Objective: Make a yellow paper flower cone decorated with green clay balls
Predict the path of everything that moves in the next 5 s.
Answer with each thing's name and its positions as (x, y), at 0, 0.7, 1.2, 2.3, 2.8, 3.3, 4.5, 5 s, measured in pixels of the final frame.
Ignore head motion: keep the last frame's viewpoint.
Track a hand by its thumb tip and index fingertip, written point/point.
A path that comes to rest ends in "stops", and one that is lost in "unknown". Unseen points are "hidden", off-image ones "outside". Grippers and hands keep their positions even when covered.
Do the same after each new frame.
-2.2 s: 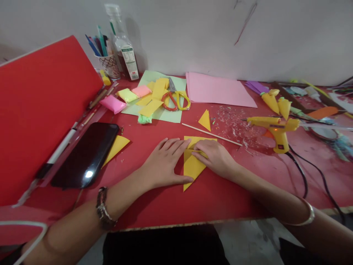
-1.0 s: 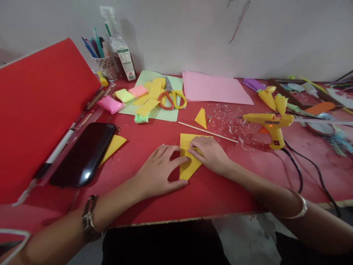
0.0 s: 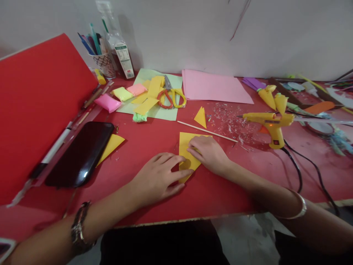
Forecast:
yellow folded paper sheet: (188, 155) (188, 155) (188, 155) (192, 152) (191, 154) (189, 148) (190, 167) (187, 163)
left hand: (183, 181)/(191, 172) (184, 182)/(193, 178) (171, 193)/(186, 186) (160, 216)/(186, 189) (166, 205)/(170, 199) (189, 176)/(192, 157) (175, 181)/(172, 176) (177, 171)/(166, 171)
right hand: (187, 149)/(191, 152) (188, 148)/(190, 152) (188, 148)/(190, 152) (218, 170)/(206, 157) (215, 165)/(205, 153) (200, 162)/(193, 140) (201, 181)/(197, 181) (193, 168)/(198, 171)

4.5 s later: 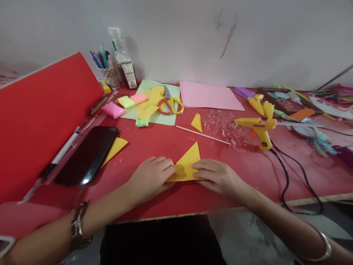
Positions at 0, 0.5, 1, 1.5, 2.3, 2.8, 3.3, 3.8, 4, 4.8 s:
yellow folded paper sheet: (187, 166) (185, 163) (187, 158) (186, 161) (185, 161) (187, 163) (185, 163) (180, 165) stops
left hand: (174, 180)/(171, 176) (176, 171)/(165, 172) (175, 173)/(187, 174) (160, 173)/(175, 171) (152, 172)/(168, 172) (146, 169)/(166, 173) (148, 173)/(166, 172) (170, 166)/(172, 161) (170, 163)/(170, 160) (175, 161)/(175, 154)
right hand: (197, 178)/(193, 179) (190, 168)/(195, 171) (190, 166)/(194, 170) (190, 167)/(194, 169) (205, 175)/(185, 173) (227, 182)/(203, 177) (191, 173)/(181, 151) (189, 154)/(182, 163) (194, 148)/(182, 159) (187, 144)/(180, 144)

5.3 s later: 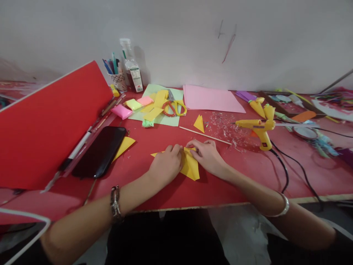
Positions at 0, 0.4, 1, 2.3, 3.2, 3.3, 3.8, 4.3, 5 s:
yellow folded paper sheet: (185, 163) (184, 163) (184, 165) (184, 164) (180, 161) (180, 161) (179, 160) (171, 143) (140, 122)
yellow paper strip: hidden (191, 154) (195, 164) (209, 165) (189, 113) (177, 105) (159, 101) (159, 98) (159, 98)
left hand: (179, 158)/(180, 149) (176, 159)/(179, 152) (176, 158)/(181, 147) (183, 161)/(180, 147) (184, 167)/(180, 142) (184, 169)/(182, 142) (181, 165)/(181, 136) (172, 138)/(167, 123) (153, 124)/(157, 140)
right hand: (191, 150)/(186, 149) (189, 153)/(189, 140) (198, 156)/(192, 149) (210, 165)/(206, 157) (191, 118)/(186, 108) (181, 112)/(177, 105) (168, 105)/(164, 99) (182, 144)/(185, 147) (166, 110)/(167, 113)

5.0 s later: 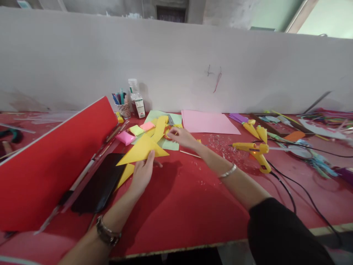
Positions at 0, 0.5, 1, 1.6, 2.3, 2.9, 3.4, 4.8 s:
yellow folded paper sheet: (143, 149) (147, 151) (147, 151) (142, 110) (126, 122) (124, 121) (126, 121) (134, 119)
scissors with red and yellow handles: (172, 127) (177, 119) (185, 104) (204, 148) (200, 157) (196, 166) (197, 166) (199, 168)
left hand: (155, 152)/(159, 166) (160, 155)/(159, 169) (162, 156)/(159, 166) (167, 117)/(168, 132) (162, 130)/(164, 144) (164, 132)/(168, 151) (165, 132)/(167, 152) (168, 132)/(168, 151)

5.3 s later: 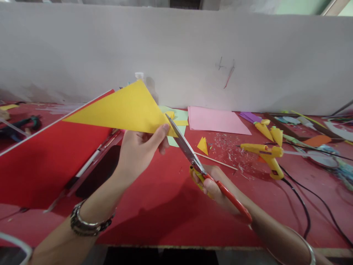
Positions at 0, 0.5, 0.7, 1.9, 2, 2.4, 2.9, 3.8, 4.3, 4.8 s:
yellow folded paper sheet: (128, 112) (127, 112) (126, 112) (132, 113) (133, 114) (134, 114) (130, 117) (135, 116) (144, 106) (155, 105)
scissors with red and yellow handles: (199, 166) (198, 165) (198, 164) (199, 164) (199, 164) (198, 163) (197, 166) (199, 157) (200, 153) (198, 152)
left hand: (168, 127)/(165, 148) (166, 126)/(165, 146) (167, 126)/(166, 145) (168, 128)/(166, 147) (168, 128)/(166, 147) (169, 127)/(167, 146) (165, 122)/(172, 122) (164, 121)/(169, 125) (160, 118)/(165, 123) (159, 119)/(159, 124)

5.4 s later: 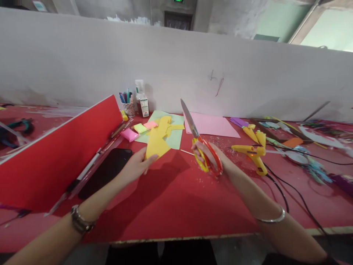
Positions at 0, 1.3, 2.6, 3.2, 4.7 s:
yellow folded paper sheet: (156, 146) (172, 160) (188, 200) (184, 188) (183, 187)
scissors with red and yellow handles: (197, 138) (191, 129) stops
left hand: (160, 156)/(155, 159) (168, 170)/(164, 183) (177, 217)/(182, 200) (173, 196)/(172, 198) (167, 189)/(167, 190)
right hand: (194, 141)/(193, 152) (185, 163)/(180, 151) (203, 198)/(195, 202) (194, 189)/(200, 197) (193, 182)/(202, 192)

